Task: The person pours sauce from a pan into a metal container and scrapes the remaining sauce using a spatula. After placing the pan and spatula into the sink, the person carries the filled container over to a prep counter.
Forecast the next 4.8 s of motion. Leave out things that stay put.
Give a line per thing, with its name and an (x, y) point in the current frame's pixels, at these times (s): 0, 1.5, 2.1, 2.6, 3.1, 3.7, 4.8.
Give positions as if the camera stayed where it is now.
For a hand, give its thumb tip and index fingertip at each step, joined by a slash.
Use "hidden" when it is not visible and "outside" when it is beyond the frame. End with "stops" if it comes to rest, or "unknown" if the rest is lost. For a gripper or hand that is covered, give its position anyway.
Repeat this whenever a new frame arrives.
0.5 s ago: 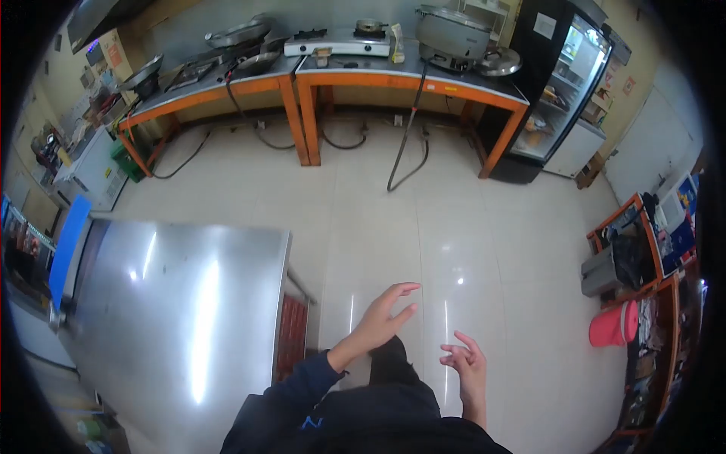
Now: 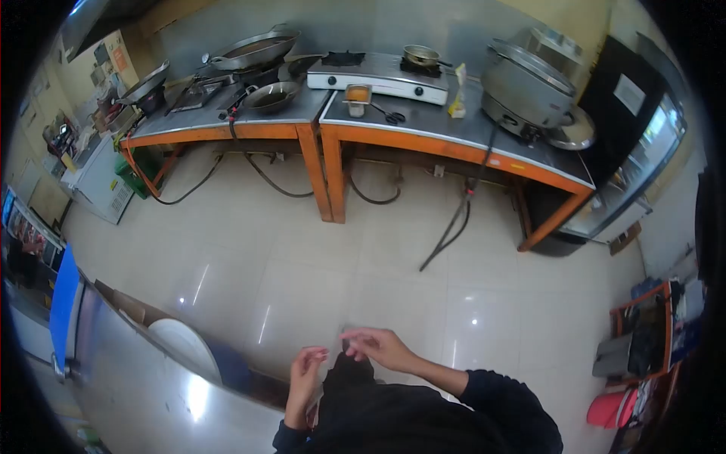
rectangular metal container of orange sauce with a spoon: (358, 98) (373, 90) (502, 179) (602, 334) (621, 435) hidden hidden
left hand: (323, 354)/(326, 348) (356, 95)/(357, 97) (472, 172)/(475, 171) (590, 315)/(590, 316) (622, 421)/(621, 422) unknown
right hand: (360, 340)/(348, 335) (376, 103)/(379, 107) (492, 193)/(496, 200) (589, 345)/(583, 353) (609, 443)/(604, 447) unknown

